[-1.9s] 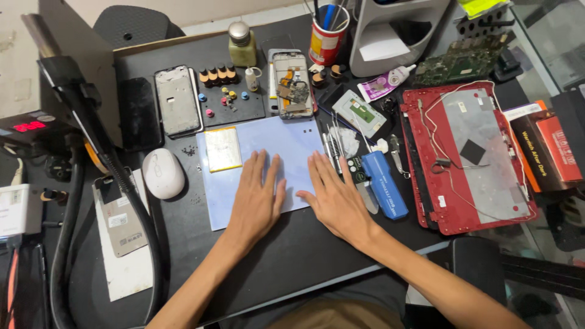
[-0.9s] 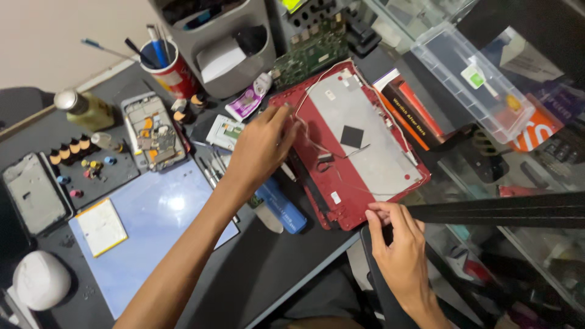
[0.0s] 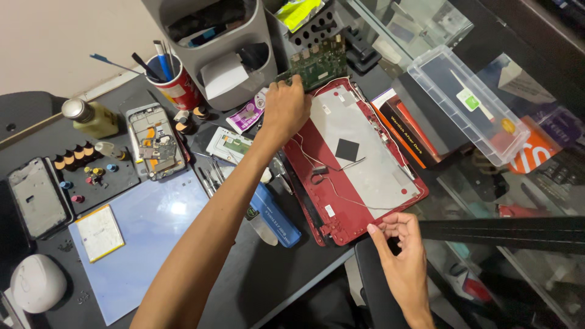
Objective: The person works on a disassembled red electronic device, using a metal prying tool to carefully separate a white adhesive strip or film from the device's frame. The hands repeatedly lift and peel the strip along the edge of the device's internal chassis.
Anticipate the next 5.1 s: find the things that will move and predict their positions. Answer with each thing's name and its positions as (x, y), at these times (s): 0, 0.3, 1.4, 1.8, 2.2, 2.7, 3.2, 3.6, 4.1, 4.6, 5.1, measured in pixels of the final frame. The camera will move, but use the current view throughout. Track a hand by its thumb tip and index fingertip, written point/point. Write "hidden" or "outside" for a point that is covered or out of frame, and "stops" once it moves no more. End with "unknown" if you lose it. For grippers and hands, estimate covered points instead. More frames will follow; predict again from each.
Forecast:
red laptop lid with foil lining and wires: (352, 160) (361, 158) (194, 288) (158, 311) (158, 312) (164, 309) (167, 303) (168, 300) (168, 300) (175, 297) (176, 297)
metal tweezers: (231, 177) (231, 177) (231, 177) (231, 177) (231, 177) (227, 178) (221, 168) (243, 181) (242, 193) (240, 198) (238, 197)
left hand: (309, 97)/(297, 84) (308, 97)/(298, 82) (177, 255)/(161, 235) (161, 273)/(139, 248) (151, 275)/(132, 254) (171, 278)/(157, 253) (175, 273)/(163, 251) (182, 279)/(174, 257) (186, 253)/(182, 234) (199, 247)/(198, 229) (200, 254)/(203, 232)
right hand: (371, 228)/(385, 223) (388, 223)/(420, 207) (272, 238)/(264, 216) (250, 208)/(250, 194) (249, 199)/(256, 193) (243, 182)/(251, 177) (219, 172)/(218, 163) (239, 185)/(235, 180) (237, 201)/(236, 192) (234, 207)/(234, 198) (232, 207)/(233, 197)

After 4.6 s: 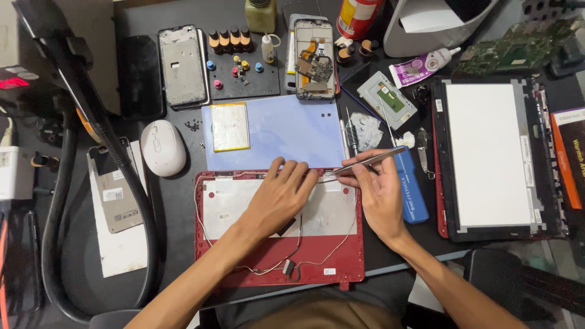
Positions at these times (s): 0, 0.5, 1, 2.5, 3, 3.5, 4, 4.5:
metal tweezers: (369, 160) (369, 159) (369, 159) (367, 157) (369, 160) (340, 182) (311, 205) (311, 202)
left hand: (302, 188)/(310, 170) (301, 195)/(314, 175) (304, 195)/(313, 177) (304, 171)/(296, 172) (280, 167)/(273, 166) (279, 171)/(272, 168) stops
right hand: (357, 166)/(359, 157) (357, 166)/(359, 155) (357, 166)/(357, 157) (357, 164)/(359, 154) (357, 166)/(359, 156) (345, 185)/(338, 180) (301, 196)/(304, 171) (302, 194)/(300, 174)

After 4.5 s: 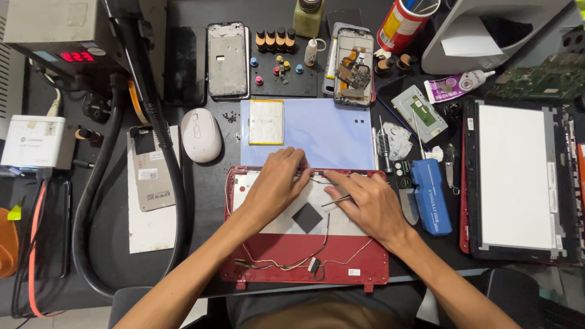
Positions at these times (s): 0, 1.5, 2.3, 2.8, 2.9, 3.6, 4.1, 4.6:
metal tweezers: (337, 201) (334, 195) (330, 194) (332, 192) (331, 192) (330, 190) (328, 187) (324, 187)
left hand: (309, 172)/(303, 167) (314, 178)/(306, 175) (315, 174)/(306, 171) (316, 174)/(306, 171) (316, 175)/(306, 174) (317, 177)/(308, 177) (311, 172)/(301, 170) (298, 178)/(288, 178)

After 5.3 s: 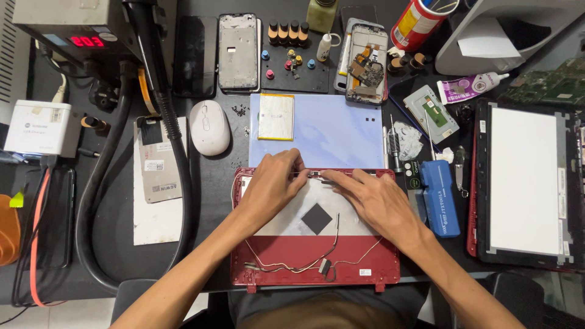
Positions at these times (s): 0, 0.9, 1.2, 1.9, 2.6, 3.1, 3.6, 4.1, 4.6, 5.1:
left hand: (306, 173)/(297, 171) (304, 157)/(297, 155) (302, 156)/(294, 154) (313, 177)/(300, 168) (319, 165)/(310, 162) (312, 171)/(306, 166) (305, 170)/(299, 168) (282, 182)/(276, 178) (288, 179)/(278, 176) (287, 181)/(282, 178)
right hand: (341, 190)/(327, 169) (339, 192)/(331, 171) (339, 191)/(338, 171) (338, 191)/(330, 171) (339, 190)/(329, 171) (339, 191)/(330, 173) (337, 191)/(327, 170) (333, 188)/(316, 169) stops

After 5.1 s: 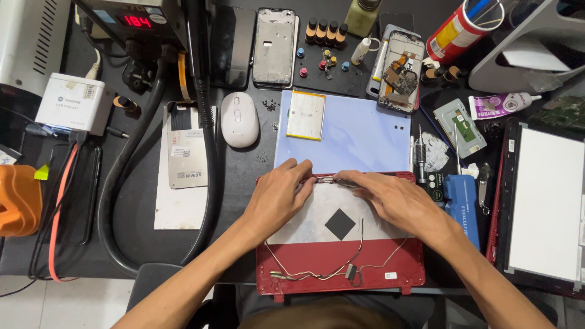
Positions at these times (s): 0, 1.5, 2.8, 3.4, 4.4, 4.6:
left hand: (313, 180)/(307, 176) (313, 195)/(309, 191) (315, 186)/(307, 182) (317, 175)/(309, 171) (316, 169)/(307, 166) (317, 169)/(307, 165)
right hand: (356, 193)/(341, 173) (363, 194)/(340, 173) (372, 192)/(336, 174) (344, 203)/(329, 178) (343, 200)/(330, 175) (342, 201)/(327, 174)

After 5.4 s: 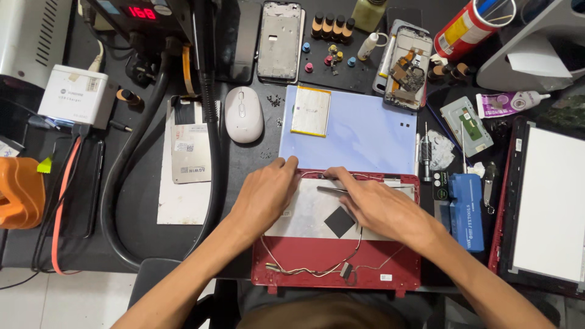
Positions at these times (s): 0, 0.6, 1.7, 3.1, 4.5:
red laptop lid with foil lining and wires: (336, 229) (334, 229) (335, 230) (361, 228) (360, 230)
metal tweezers: (333, 190) (328, 188) (328, 186) (437, 149) (437, 149)
left hand: (298, 176)/(289, 170) (297, 173)/(290, 167) (300, 174)/(290, 168) (313, 187)/(309, 181) (312, 169)/(302, 167)
right hand: (339, 199)/(330, 173) (327, 206)/(325, 172) (327, 205)/(320, 172) (349, 204)/(334, 169) (360, 206)/(330, 178)

